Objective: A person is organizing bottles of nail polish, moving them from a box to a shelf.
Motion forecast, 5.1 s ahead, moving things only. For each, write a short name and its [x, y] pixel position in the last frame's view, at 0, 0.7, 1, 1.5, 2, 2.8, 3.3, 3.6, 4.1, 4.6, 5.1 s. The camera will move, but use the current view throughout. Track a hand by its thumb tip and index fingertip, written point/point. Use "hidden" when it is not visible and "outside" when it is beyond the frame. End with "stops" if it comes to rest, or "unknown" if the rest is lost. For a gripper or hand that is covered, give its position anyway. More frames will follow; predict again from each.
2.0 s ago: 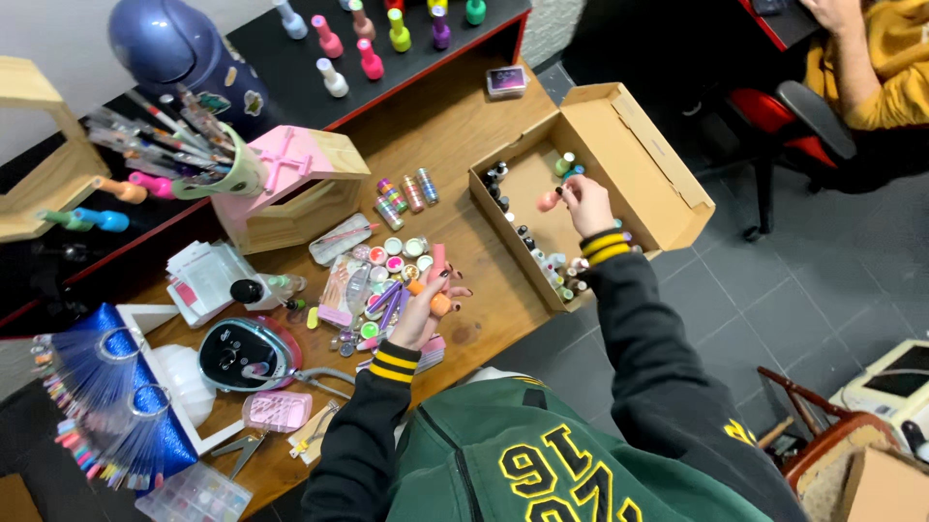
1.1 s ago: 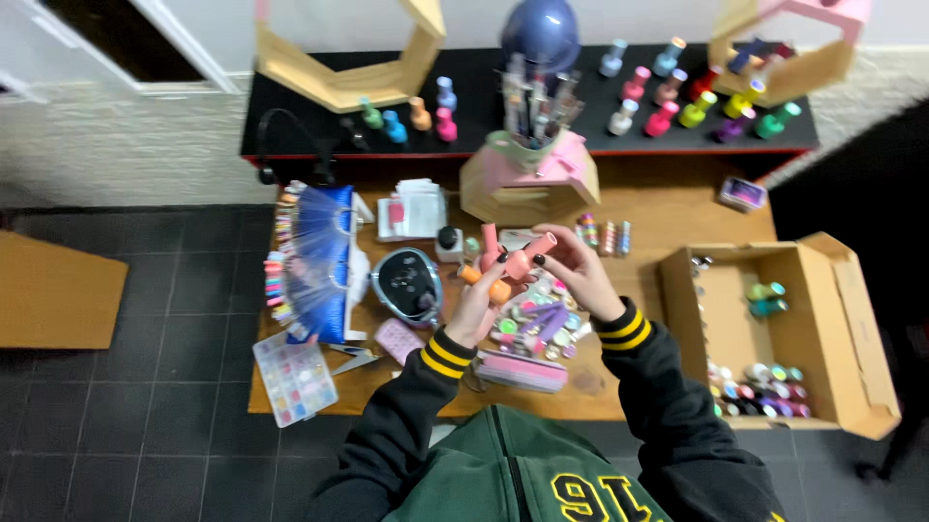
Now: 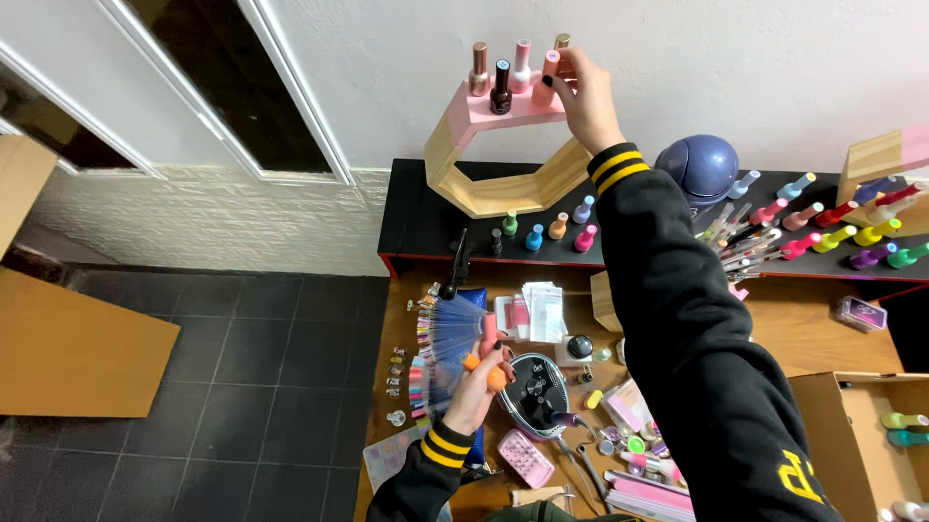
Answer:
coral pink nail polish bottle: [489, 336] [498, 313] [516, 308] [518, 269] [494, 184] [486, 177] stops
orange nail polish bottle: [489, 374] [492, 346] [499, 327] [500, 322] [493, 308] [499, 277] [509, 251] [502, 255] [508, 174] [506, 172] [525, 172]
left hand: [499, 350]/[503, 334] [507, 325]/[510, 307] [507, 297]/[524, 312] [495, 288]/[524, 298] [510, 326]/[511, 312] [513, 299]/[504, 280] [509, 272]/[507, 265] [514, 277]/[494, 257] [510, 331]/[510, 311] [505, 338]/[502, 326] [545, 376]/[547, 363]
right hand: [552, 77]/[550, 59] [544, 151]/[545, 134] [520, 285]/[508, 279] [524, 262]/[517, 250] [492, 179]/[494, 174] [488, 201]/[494, 188] [517, 256]/[508, 243] [514, 254]/[507, 245] [515, 171]/[507, 162] [518, 169]/[509, 153] [658, 339]/[654, 324]

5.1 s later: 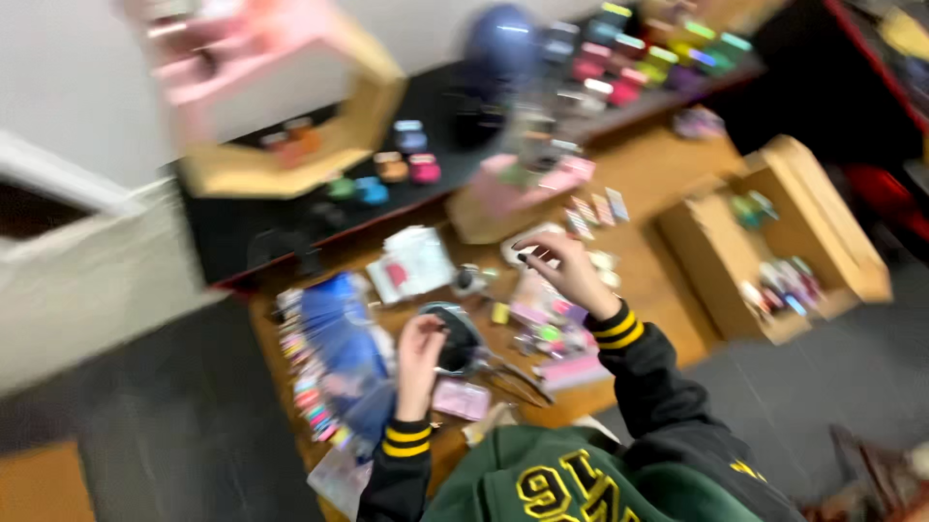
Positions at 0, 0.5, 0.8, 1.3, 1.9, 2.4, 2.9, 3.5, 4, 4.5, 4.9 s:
tan gold nail polish bottle: hidden hidden hidden hidden hidden hidden hidden [788, 332] [751, 313] [736, 306] [739, 303]
pale nail polish bottle with pink cap: hidden hidden hidden hidden hidden [793, 309] [739, 307] [738, 305] [737, 303] hidden hidden
white nail polish bottle: hidden hidden hidden [795, 303] [736, 307] [756, 318] [726, 318] [761, 323] [729, 318] [717, 317] [721, 317]
left hand: [443, 335]/[439, 322] [575, 329]/[568, 313] [639, 320]/[634, 302] [773, 327]/[777, 293] [759, 317]/[761, 318] [784, 336]/[779, 320] [752, 307]/[744, 304] [803, 323]/[784, 318] [758, 298]/[749, 302] [741, 293]/[736, 297] [742, 290]/[748, 294]
right hand: [525, 257]/[516, 245] [773, 296]/[777, 284] [772, 277]/[773, 263] [807, 299]/[807, 290] [752, 299]/[757, 296] [808, 311]/[805, 297] [748, 313]/[746, 305] [792, 304]/[786, 294] [778, 298]/[779, 291] [805, 283]/[803, 278] [791, 260]/[777, 258]

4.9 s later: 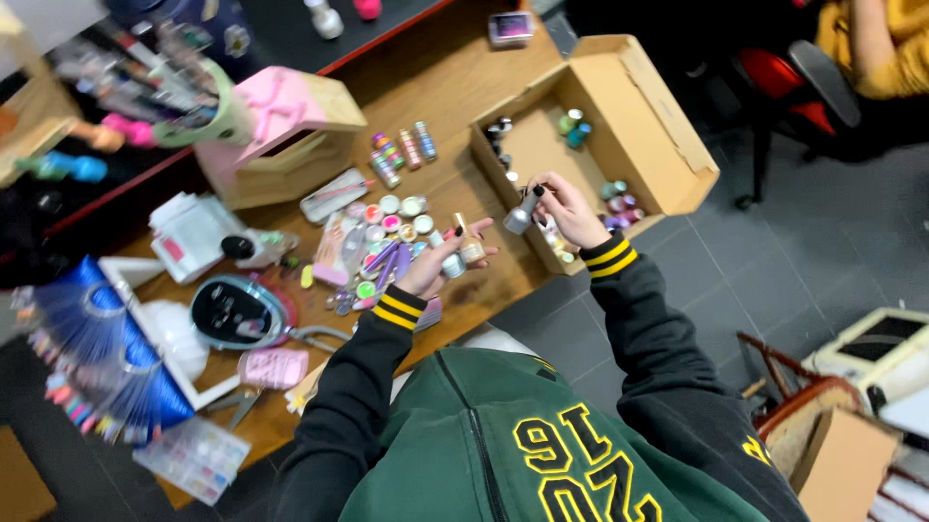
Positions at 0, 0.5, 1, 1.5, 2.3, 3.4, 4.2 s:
silver nail polish bottle: [521, 215] [297, 253] [76, 302] outside [2, 76] outside outside
tan gold nail polish bottle: [469, 244] [329, 269] [149, 310] [77, 307] [66, 264] outside outside
pale nail polish bottle with pink cap: hidden hidden hidden hidden hidden outside [4, 266]
white nail polish bottle: [450, 261] [323, 295] [147, 341] [69, 339] [55, 295] [4, 275] [55, 290]
left hand: [466, 230]/[482, 232] [313, 259]/[326, 257] [116, 298]/[131, 301] [38, 300]/[68, 299] [34, 257]/[60, 257] outside/[3, 236] [46, 264]/[65, 256]
right hand: [537, 187]/[527, 186] [308, 216]/[305, 214] [94, 260]/[101, 260] [1, 210]/outside [11, 63]/[10, 49] outside outside

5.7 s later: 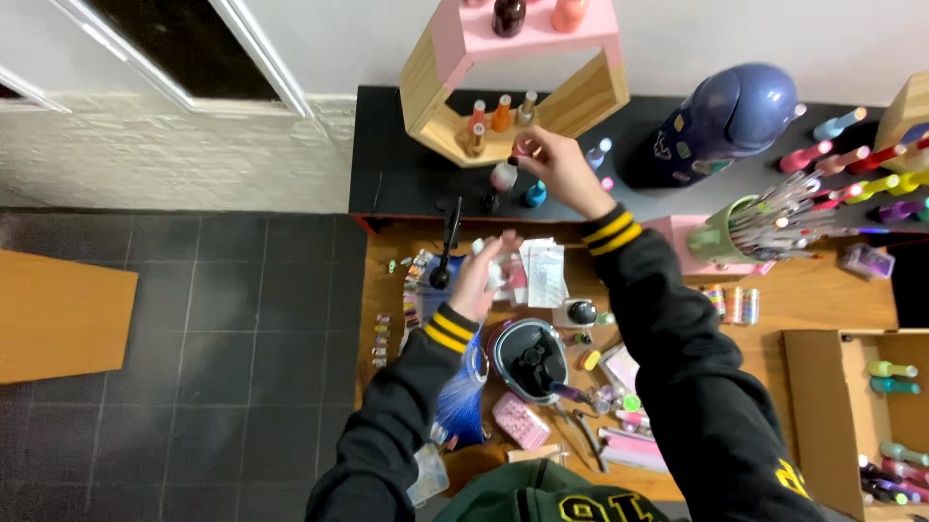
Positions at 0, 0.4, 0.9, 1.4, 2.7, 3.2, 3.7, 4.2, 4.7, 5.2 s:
pale nail polish bottle with pink cap: [507, 171] [498, 134] stops
white nail polish bottle: [489, 270] [490, 269] [497, 245] [502, 237] [522, 129] hidden hidden hidden hidden hidden
white nail polish bottle: hidden hidden hidden hidden hidden hidden hidden [872, 451] [880, 459] [791, 406]
left hand: [500, 238]/[510, 235] [498, 252]/[500, 246] [494, 245]/[499, 225] [483, 228]/[509, 229] [493, 310]/[499, 305] [529, 349]/[535, 342] [597, 387]/[599, 377] [680, 413]/[678, 399] [836, 448]/[848, 443] [782, 426]/[772, 389]
right hand: [507, 167]/[513, 150] [500, 126]/[502, 111] [500, 134]/[504, 109] [500, 214]/[500, 212] [531, 131]/[530, 105] [699, 337]/[701, 327] [896, 454]/[885, 445] [882, 455]/[883, 445] outside [827, 405]/[819, 381]

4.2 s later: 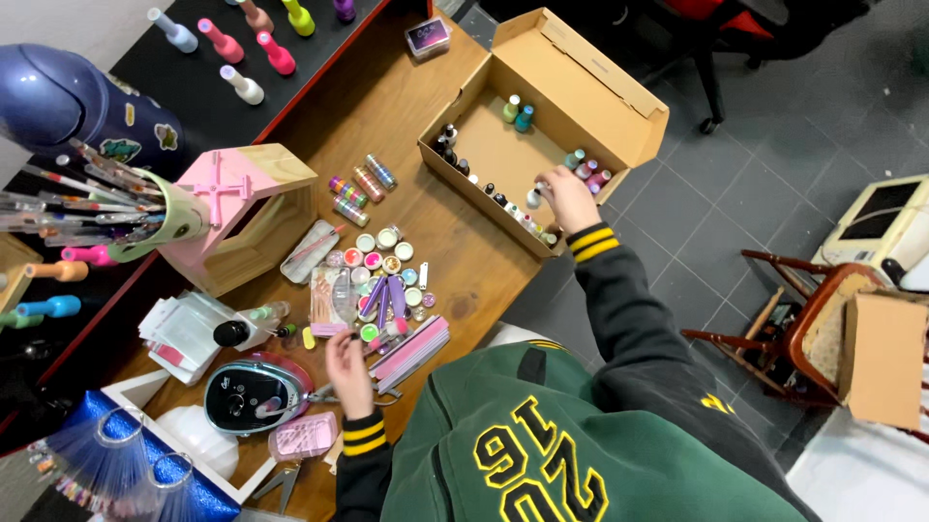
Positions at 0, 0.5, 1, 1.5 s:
white nail polish bottle: [534, 197] [434, 262] [322, 307] outside
left hand: [354, 339]/[346, 329] [421, 276]/[436, 257] [340, 322]/[308, 304] [181, 463]/[179, 451]
right hand: [541, 194]/[536, 186] [444, 238]/[428, 234] [328, 288]/[310, 273] outside

